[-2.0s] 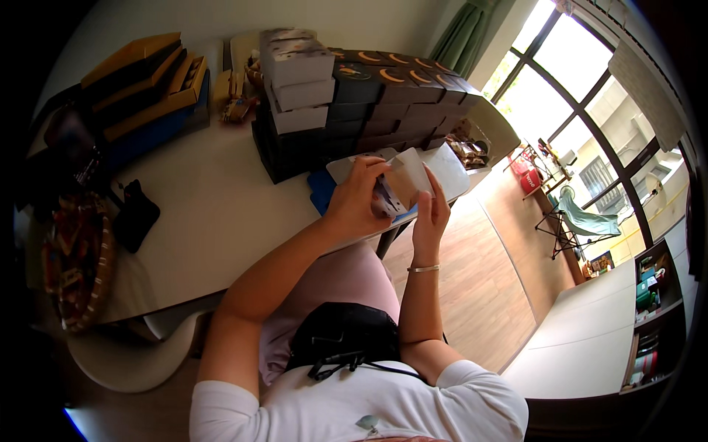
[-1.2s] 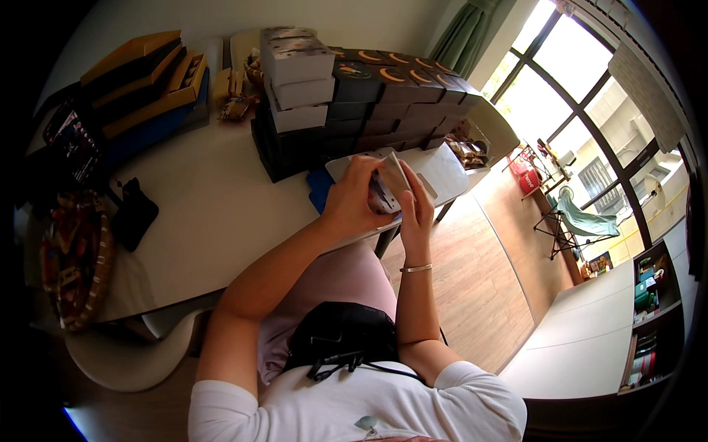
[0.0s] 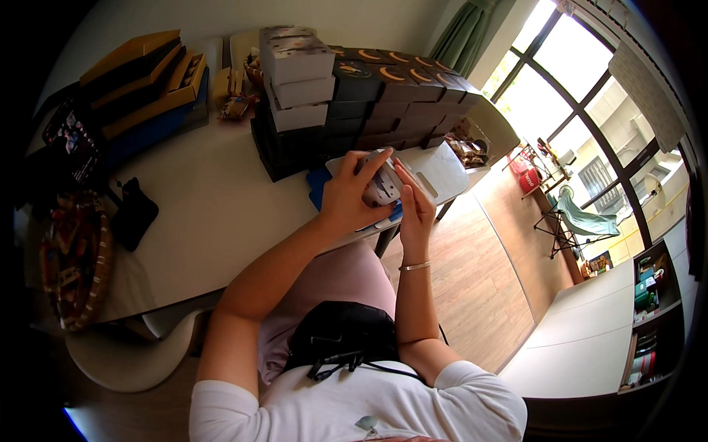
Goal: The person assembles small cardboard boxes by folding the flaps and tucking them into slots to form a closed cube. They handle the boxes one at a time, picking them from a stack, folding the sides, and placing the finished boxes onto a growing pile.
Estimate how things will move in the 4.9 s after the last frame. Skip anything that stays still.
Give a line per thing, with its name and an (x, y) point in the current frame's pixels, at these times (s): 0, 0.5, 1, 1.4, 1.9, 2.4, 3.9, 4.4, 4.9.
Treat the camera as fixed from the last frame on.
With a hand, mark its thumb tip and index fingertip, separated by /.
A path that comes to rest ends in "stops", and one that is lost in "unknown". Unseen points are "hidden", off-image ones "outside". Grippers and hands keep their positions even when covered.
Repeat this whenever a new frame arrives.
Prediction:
white patterned cardboard box: (382, 183) (381, 184) (381, 178) (403, 71) (338, 39) (335, 45) stops
white patterned cardboard box: (336, 166) (336, 166) (336, 166) (336, 166) (336, 166) (336, 166) (383, 172) (393, 181) (369, 165)
left hand: (388, 204)/(389, 152) (389, 202)/(389, 158) (352, 149)/(390, 159) (282, 40)/(270, 16) (244, 18)/(270, 30) (241, 28)/(256, 40) (366, 179)/(383, 160) (375, 172)/(376, 159) (374, 170)/(372, 149)
right hand: (404, 183)/(398, 167) (386, 189)/(391, 166) (373, 213)/(396, 160) (408, 109)/(414, 44) (347, 62)/(327, 27) (339, 53)/(324, 20) (396, 188)/(394, 176) (415, 183)/(421, 178) (379, 168)/(397, 141)

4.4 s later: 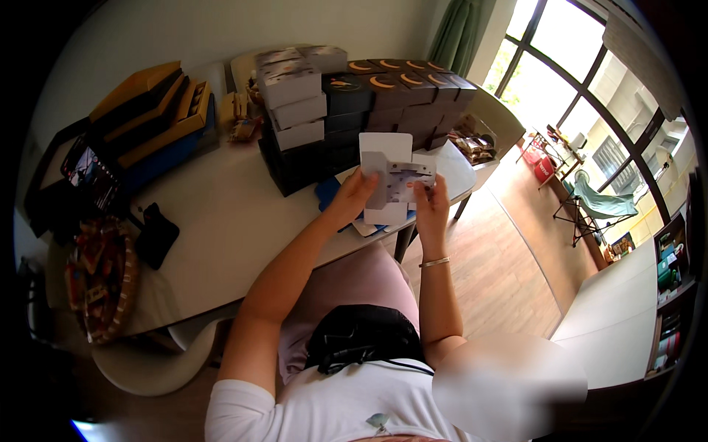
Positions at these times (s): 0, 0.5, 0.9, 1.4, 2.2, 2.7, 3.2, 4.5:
white patterned cardboard box: (394, 181) (367, 168) (375, 178) (395, 192) (392, 214) (397, 219) (403, 204) (402, 205)
left hand: (377, 175)/(378, 162) (374, 173)/(372, 153) (368, 167)/(371, 169) (390, 206)/(381, 176) (389, 189)/(389, 173) (398, 203)/(399, 192) (405, 240)/(398, 169) (402, 237)/(398, 179)
right hand: (417, 181)/(423, 176) (378, 171)/(394, 142) (397, 180)/(399, 168) (427, 179)/(407, 163) (417, 184)/(409, 180) (422, 184)/(414, 181) (434, 180)/(428, 181) (419, 186)/(413, 181)

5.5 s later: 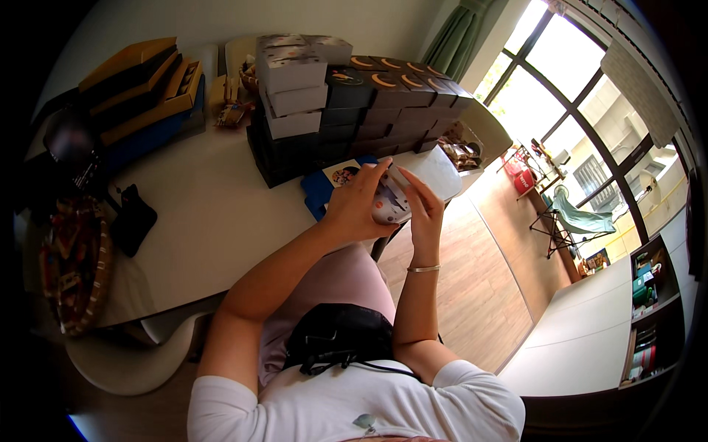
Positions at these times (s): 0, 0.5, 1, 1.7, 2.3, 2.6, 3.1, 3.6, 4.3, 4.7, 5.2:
white patterned cardboard box: (391, 201) (391, 199) (392, 198) (391, 198) (392, 198) (391, 199) (386, 206) (381, 212) (418, 186) (389, 177) (390, 192)
left hand: (392, 226)/(389, 160) (389, 225)/(398, 167) (391, 226)/(391, 156) (390, 224)/(386, 152) (390, 221)/(394, 158) (388, 222)/(391, 155) (394, 202)/(395, 164) (386, 183)/(392, 166) (386, 194)/(374, 143) (394, 194)/(384, 162) (387, 201)/(380, 163)
right hand: (408, 187)/(403, 172) (407, 192)/(399, 175) (409, 189)/(411, 182) (407, 190)/(415, 192) (414, 194)/(410, 186) (410, 197)/(408, 186) (401, 195)/(402, 176) (400, 193)/(399, 175) (429, 200)/(450, 171) (406, 194)/(424, 177) (407, 200)/(423, 172)

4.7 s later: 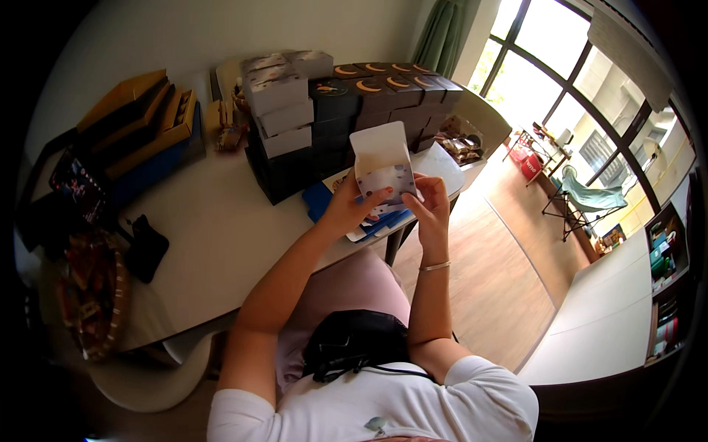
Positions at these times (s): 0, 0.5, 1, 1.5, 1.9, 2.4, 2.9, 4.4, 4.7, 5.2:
white patterned cardboard box: (386, 180) (388, 196) (385, 202) (381, 197) (389, 207) (386, 200) (378, 193) stops
left hand: (393, 197)/(380, 166) (386, 204)/(375, 168) (385, 204)/(380, 173) (389, 220)/(372, 171) (390, 230)/(386, 185) (393, 226)/(380, 176) (389, 214)/(371, 160) (385, 211)/(382, 166) (381, 209)/(385, 163) (384, 208)/(379, 155)
right hand: (404, 195)/(421, 176) (406, 201)/(418, 171) (398, 201)/(402, 181) (391, 193)/(400, 174) (401, 192)/(400, 179) (400, 194)/(396, 175) (393, 188)/(390, 173) (398, 195)/(396, 183) (401, 193)/(397, 184) (402, 190)/(398, 178)

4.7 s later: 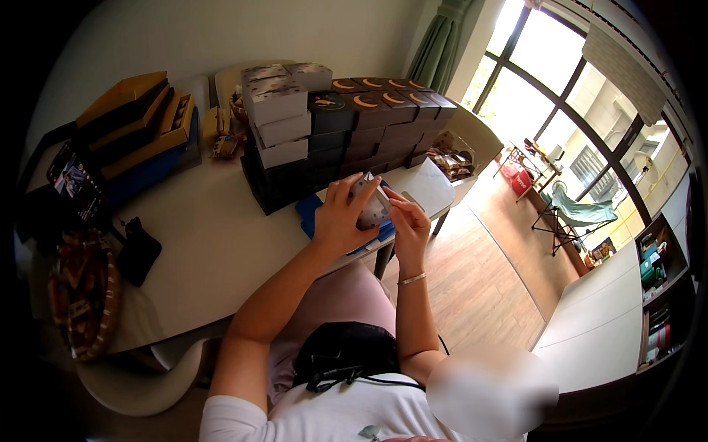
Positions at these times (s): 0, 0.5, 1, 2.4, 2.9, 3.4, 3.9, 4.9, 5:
white patterned cardboard box: (372, 203) (372, 202) (376, 207) (364, 198) (369, 201) (374, 200) (365, 158) (332, 92) (332, 92)
left hand: (373, 223)/(379, 178) (376, 222)/(373, 170) (377, 227)/(378, 176) (377, 215)/(366, 178) (347, 177)/(372, 174) (363, 191)/(357, 176) (350, 167)/(330, 146) (314, 140)/(313, 131) (338, 175)/(339, 165)
right hand: (394, 207)/(390, 199) (395, 204)/(391, 193) (392, 203)/(393, 197) (371, 207)/(375, 193) (363, 231)/(384, 181) (370, 232)/(389, 186) (358, 193)/(387, 151) (369, 124)/(374, 118) (373, 158)/(375, 154)

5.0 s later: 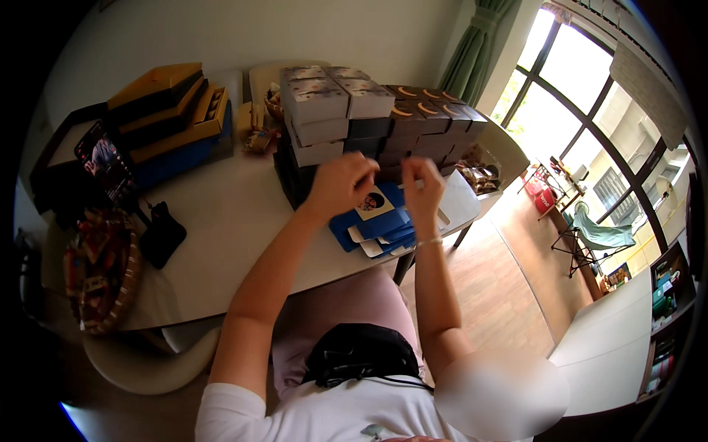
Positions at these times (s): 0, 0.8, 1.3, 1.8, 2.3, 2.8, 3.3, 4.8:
blue cardboard box: (374, 209) (389, 216) (407, 188) (399, 187) (407, 192) (412, 220) (417, 231) (415, 227)
left hand: (369, 180)/(371, 170) (376, 236)/(373, 213) (382, 199)/(395, 186) (373, 185)/(381, 191) (377, 188)/(389, 195) (391, 208)/(399, 182) (397, 223)/(402, 191) (408, 256)/(403, 197)
right hand: (404, 166)/(406, 163) (408, 215)/(410, 207) (417, 214)/(424, 203) (423, 207)/(424, 199) (433, 201)/(428, 206) (412, 206)/(433, 195) (438, 213)/(425, 198) (427, 214)/(422, 203)

